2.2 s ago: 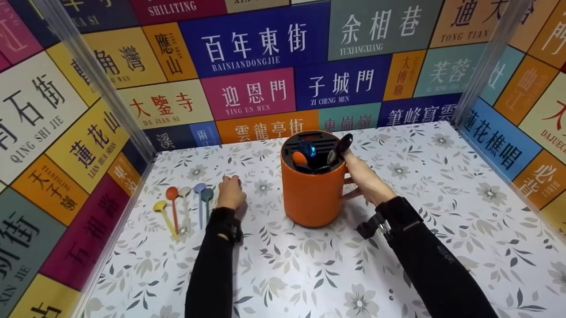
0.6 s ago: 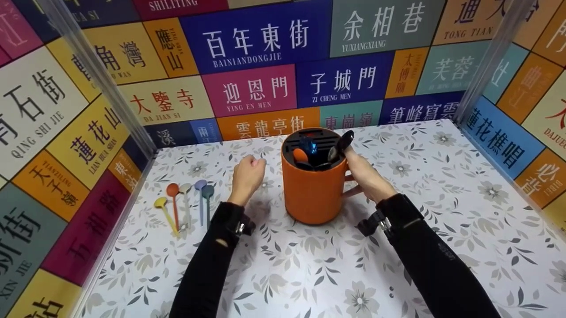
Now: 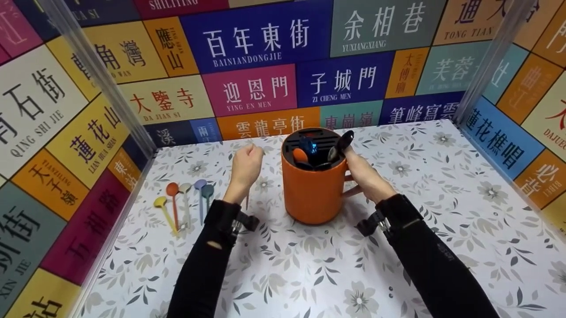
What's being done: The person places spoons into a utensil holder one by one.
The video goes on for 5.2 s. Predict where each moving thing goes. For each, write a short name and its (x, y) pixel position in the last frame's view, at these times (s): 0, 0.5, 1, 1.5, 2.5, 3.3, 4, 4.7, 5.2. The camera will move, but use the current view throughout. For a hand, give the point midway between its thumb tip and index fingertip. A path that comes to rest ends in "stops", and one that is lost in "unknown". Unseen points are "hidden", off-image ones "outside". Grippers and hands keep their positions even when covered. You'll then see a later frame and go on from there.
pink plastic spoon: (248, 194) (262, 181) (269, 158) (268, 143) hidden (302, 158) stops
left hand: (263, 150) (268, 136) (264, 119) (250, 108) (295, 120) (294, 104) (269, 122) (240, 148) (231, 170)

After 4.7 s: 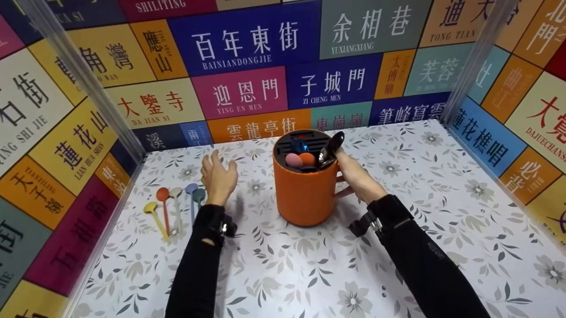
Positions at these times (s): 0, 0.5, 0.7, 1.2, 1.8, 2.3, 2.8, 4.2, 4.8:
dark green plastic spoon: (199, 198) hidden hidden hidden (230, 185) (236, 183) (238, 174) (253, 176) (251, 150)
left hand: (231, 151) (223, 174) (226, 180) (226, 189) (235, 185) (249, 180) (249, 175) (254, 142) (243, 119)

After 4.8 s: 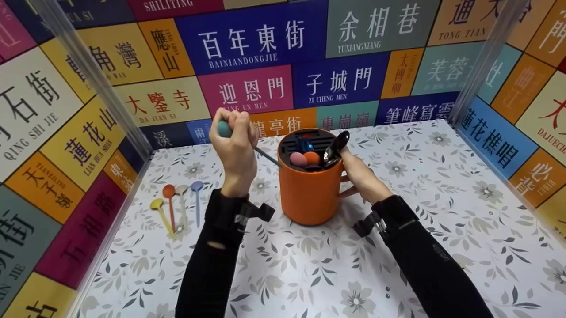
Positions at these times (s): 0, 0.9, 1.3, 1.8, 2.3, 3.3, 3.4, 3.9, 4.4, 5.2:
dark green plastic spoon: (255, 148) (266, 136) (277, 138) (285, 142) (288, 148) (292, 159) stops
light blue plastic spoon: (197, 200) (197, 200) (197, 200) (197, 200) (197, 200) (197, 200) (197, 200) hidden hidden (203, 190)
left hand: (247, 117) (286, 126) (296, 130) (301, 119) (293, 118) (254, 133) (249, 135) (221, 150) (214, 166) (208, 188)

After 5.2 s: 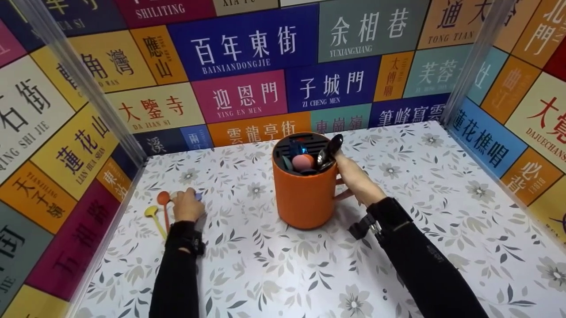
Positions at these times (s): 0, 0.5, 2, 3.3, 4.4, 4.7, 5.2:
light blue plastic spoon: (198, 196) hidden hidden (248, 172) (269, 153) (276, 158) (272, 143)
left hand: (203, 194) (214, 194) (253, 185) (240, 144) (262, 127) (273, 126) (289, 133)

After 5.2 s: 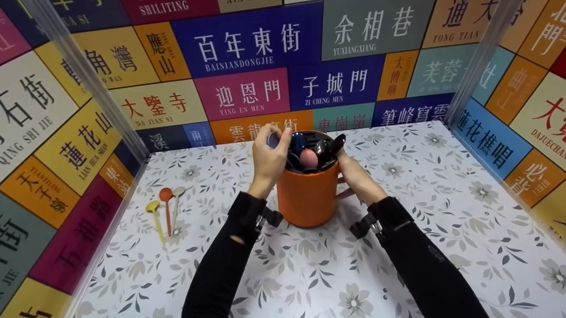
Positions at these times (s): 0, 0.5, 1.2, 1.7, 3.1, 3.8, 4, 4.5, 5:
light blue plastic spoon: (274, 140) (282, 150) (293, 163) stops
off-white plastic spoon: (176, 206) (176, 206) (176, 206) (176, 206) (179, 192) (208, 186) (224, 186) (236, 187) hidden
red-orange plastic spoon: (167, 208) (167, 208) (167, 208) (167, 208) (165, 196) (195, 188) (212, 187) (223, 188) (223, 190)
yellow plastic spoon: (157, 220) (157, 220) (157, 220) (157, 220) (152, 207) (181, 197) (196, 195) (207, 196) (209, 202)
left hand: (291, 131) (293, 129) (275, 124) (256, 134) (189, 192) (218, 189) (234, 188) (246, 188) (252, 170)

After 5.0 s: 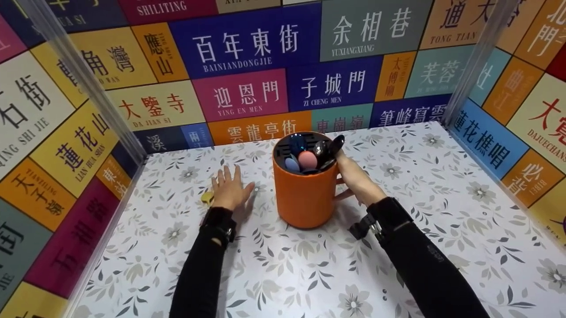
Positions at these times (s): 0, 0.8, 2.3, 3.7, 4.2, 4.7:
off-white plastic spoon: hidden hidden (259, 211) (269, 154) hidden hidden
left hand: (251, 171) (256, 191) (267, 177) (259, 125) (290, 141) (287, 125)

